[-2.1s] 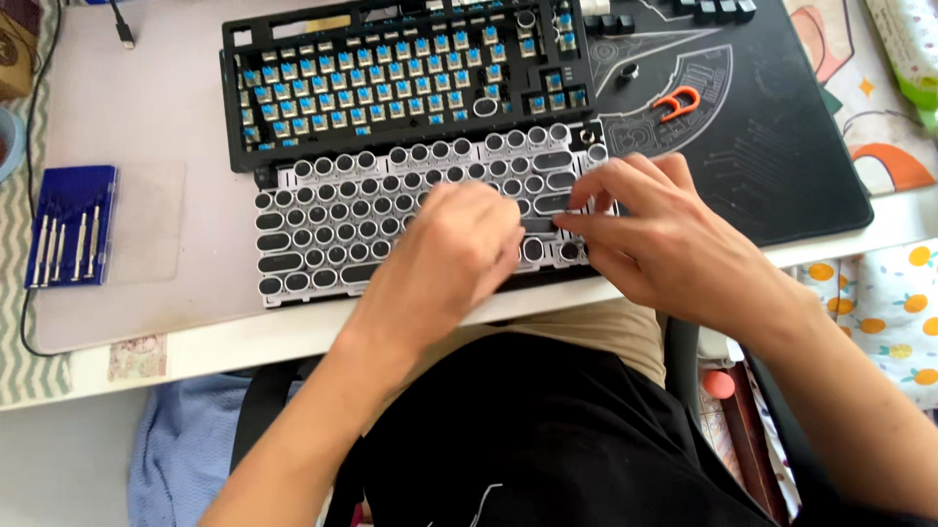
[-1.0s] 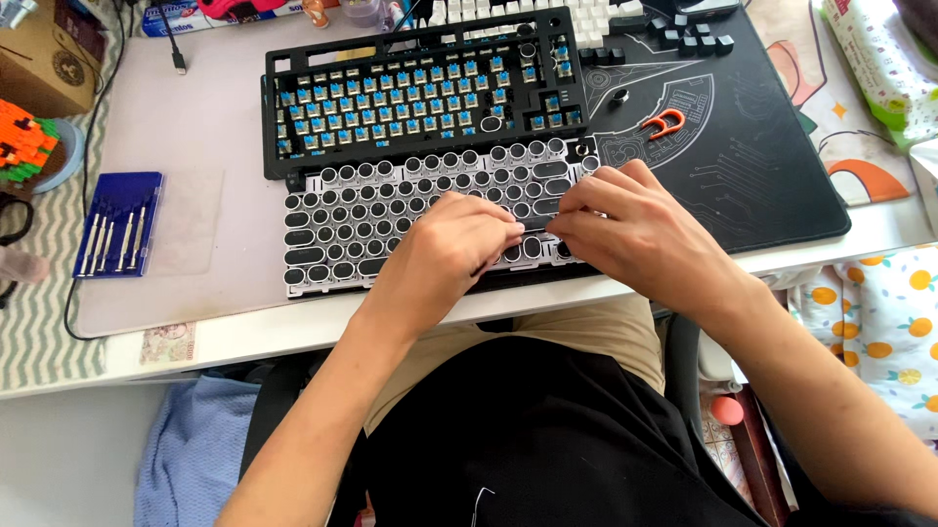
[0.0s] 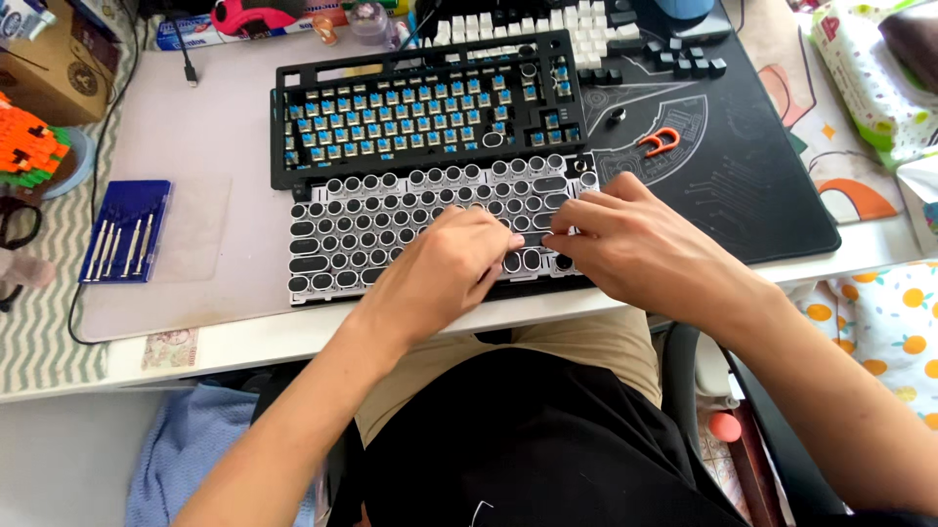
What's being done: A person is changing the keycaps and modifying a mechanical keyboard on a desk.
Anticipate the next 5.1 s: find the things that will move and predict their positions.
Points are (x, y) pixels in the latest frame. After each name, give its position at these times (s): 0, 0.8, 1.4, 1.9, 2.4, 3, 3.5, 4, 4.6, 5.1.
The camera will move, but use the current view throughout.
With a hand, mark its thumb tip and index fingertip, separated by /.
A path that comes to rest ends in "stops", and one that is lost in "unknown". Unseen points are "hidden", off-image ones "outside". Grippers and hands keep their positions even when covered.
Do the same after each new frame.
oblong silver-rimmed keycap: (533, 239) (524, 239) (517, 239) (503, 229) (513, 236) (524, 241) stops
black rectangular keycap: hidden hidden hidden hidden hidden (479, 265) (486, 269) (488, 265) (493, 284) (482, 270)
left hand: (501, 256)/(511, 248) (441, 269)/(421, 276) (492, 287)/(444, 273) (491, 263)/(475, 245) (501, 248)/(483, 251) (494, 242)/(483, 258) (497, 252)/(479, 263) (488, 254)/(479, 265) (503, 270)/(499, 261) (519, 284)/(488, 263)
right hand: (563, 256)/(553, 251) (547, 253)/(515, 248) (566, 242)/(518, 245) (526, 240)/(514, 225) (532, 236)/(531, 229) (557, 235)/(540, 238) (559, 233)/(547, 244) (577, 240)/(547, 247) (572, 244)/(546, 251) (545, 246)/(543, 242)

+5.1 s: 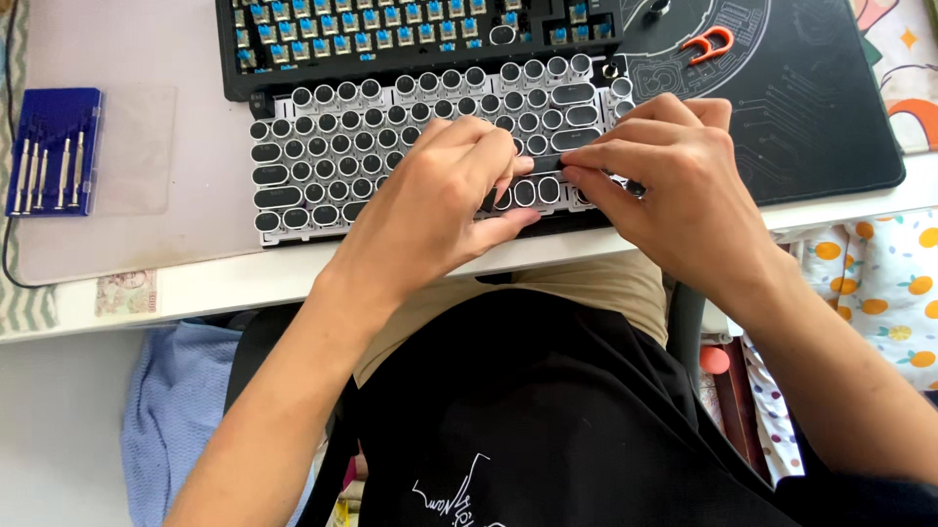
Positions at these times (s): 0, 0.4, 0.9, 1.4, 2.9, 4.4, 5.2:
black rectangular keycap: (488, 201) (480, 197) (475, 196) (469, 195) (481, 182) hidden hidden
left hand: (532, 219)/(497, 192) (535, 221)/(484, 198) (538, 214)/(524, 173) (529, 192)/(496, 189) (520, 179)/(491, 186) (509, 199)/(503, 196) (505, 182)/(516, 200)
right hand: (565, 171)/(563, 166) (570, 168)/(566, 162) (568, 166)/(569, 156) (568, 165)/(575, 161) (571, 165)/(573, 165) (592, 185)/(568, 176) (602, 153)/(585, 188)

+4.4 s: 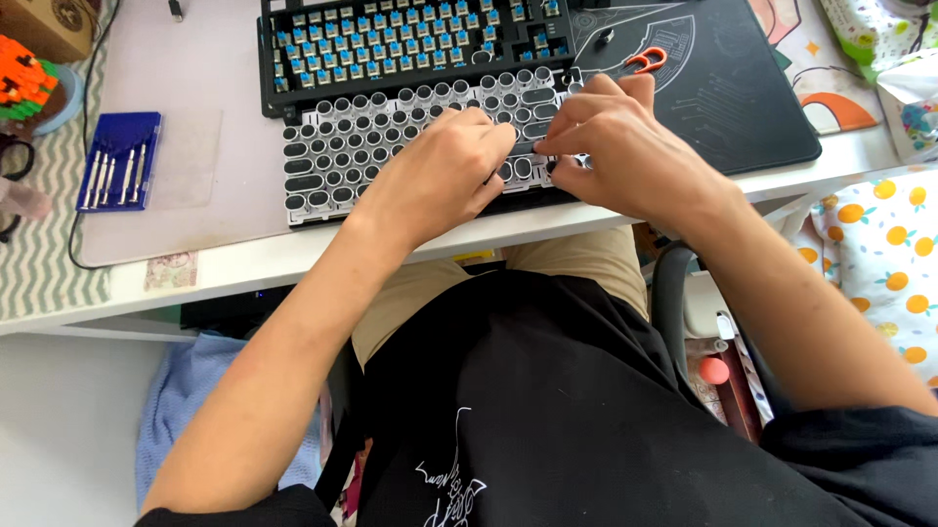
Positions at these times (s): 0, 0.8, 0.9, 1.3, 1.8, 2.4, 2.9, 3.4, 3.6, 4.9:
left hand: (490, 177)/(484, 169) (485, 160)/(494, 170) (479, 161)/(488, 171) (482, 163)/(483, 170) (473, 169)/(468, 175) (305, 127)/(324, 124) (277, 92)/(287, 98) (229, 90)/(245, 92) (274, 128)/(307, 121) (498, 183)/(495, 129)
right hand: (555, 162)/(537, 157) (562, 138)/(551, 166) (565, 139)/(548, 162) (564, 134)/(552, 135) (532, 155)/(524, 148) (524, 156)/(514, 152) (513, 184)/(516, 172) (503, 203)/(522, 183) (497, 192)/(517, 182) (539, 155)/(567, 139)

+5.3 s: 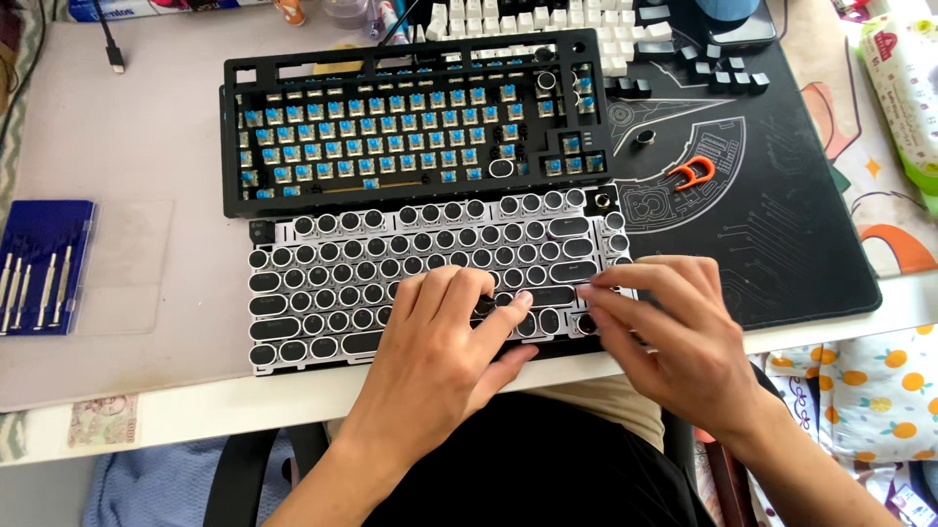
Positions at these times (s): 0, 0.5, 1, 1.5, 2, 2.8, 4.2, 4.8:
black keyboard top frame: (418, 122) (418, 122) (418, 122) (418, 122) (418, 127) (435, 269) (459, 288) (445, 281)
black rectangular keycap: hidden (496, 287) (689, 242) hidden hidden hidden (754, 206) (754, 206)
left hand: (528, 350)/(522, 295) (484, 312)/(505, 234) (522, 312)/(523, 307) (164, 161)/(193, 151) (240, 144)/(225, 144) (181, 295)/(190, 270) (232, 300)/(242, 280) (230, 302)/(232, 269)
right hand: (596, 303)/(587, 295) (598, 323)/(602, 293) (683, 262)/(688, 232) (702, 151)/(692, 127) (603, 117)/(605, 93) (690, 225)/(692, 225) (644, 274)/(635, 240) (641, 259)/(629, 224)

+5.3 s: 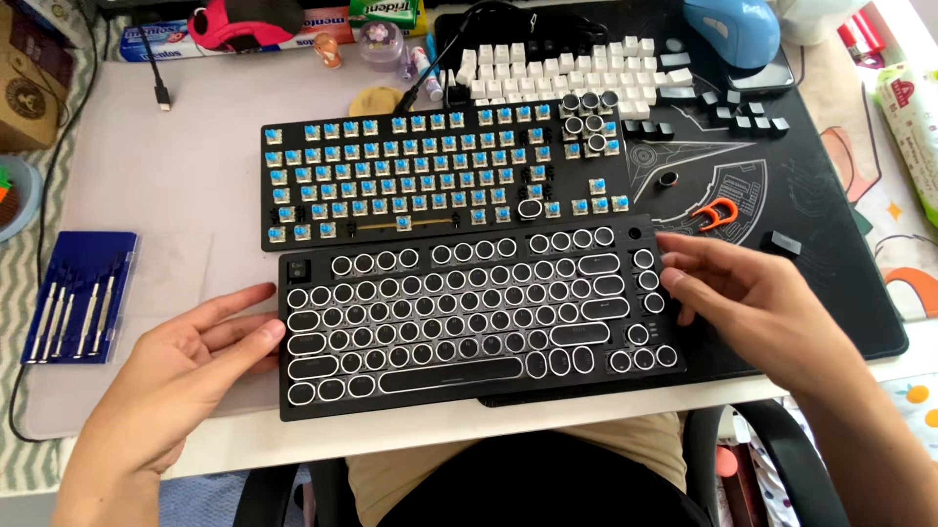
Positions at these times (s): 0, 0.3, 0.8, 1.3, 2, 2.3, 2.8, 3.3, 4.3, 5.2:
oblong silver-rimmed keycap: (580, 334) (580, 334) (580, 334) (580, 334) (580, 334) (580, 334) (580, 334) (580, 334) (575, 331) (738, 273)
left hand: (276, 331)/(278, 291) (278, 330)/(281, 289) (356, 363)/(363, 335) (440, 400)/(401, 341) (439, 398)/(401, 343) (439, 403)/(396, 340) (411, 394)/(367, 341) (368, 369)/(356, 357) (528, 364)/(534, 338) (570, 384)/(562, 372)
right hand: (668, 279)/(654, 243) (667, 281)/(652, 241) (584, 383)/(563, 343) (569, 371)/(550, 338) (591, 381)/(563, 349) (600, 377)/(586, 354) (585, 399)/(590, 384) (668, 328)/(663, 329) (617, 352)/(591, 329) (749, 290)/(759, 289)

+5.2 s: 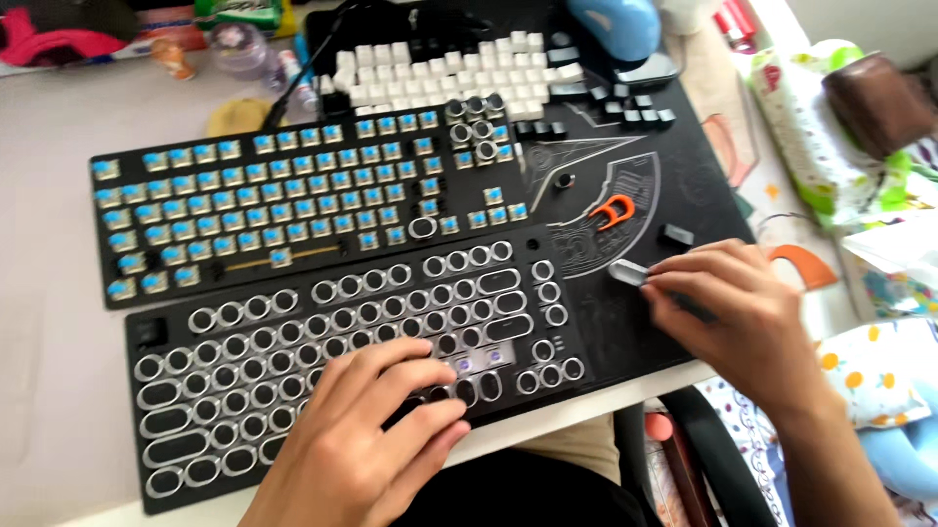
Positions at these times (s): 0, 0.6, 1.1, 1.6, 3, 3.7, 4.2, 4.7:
black rectangular keycap: (677, 236) (677, 236) (677, 236) (677, 236) (498, 355) (492, 351) (495, 348) (490, 356)
left hand: (463, 428)/(457, 413) (440, 439)/(440, 424) (451, 426)/(435, 386) (459, 421)/(441, 374) (465, 425)/(452, 381) (487, 414)/(475, 364) (487, 411)/(480, 359) (362, 415)/(358, 399)
right hand: (642, 291)/(651, 289) (570, 194)/(562, 187) (474, 392)/(465, 380) (479, 388)/(466, 375) (520, 378)/(505, 356) (520, 379)/(496, 364) (526, 376)/(497, 360) (596, 339)/(579, 333)

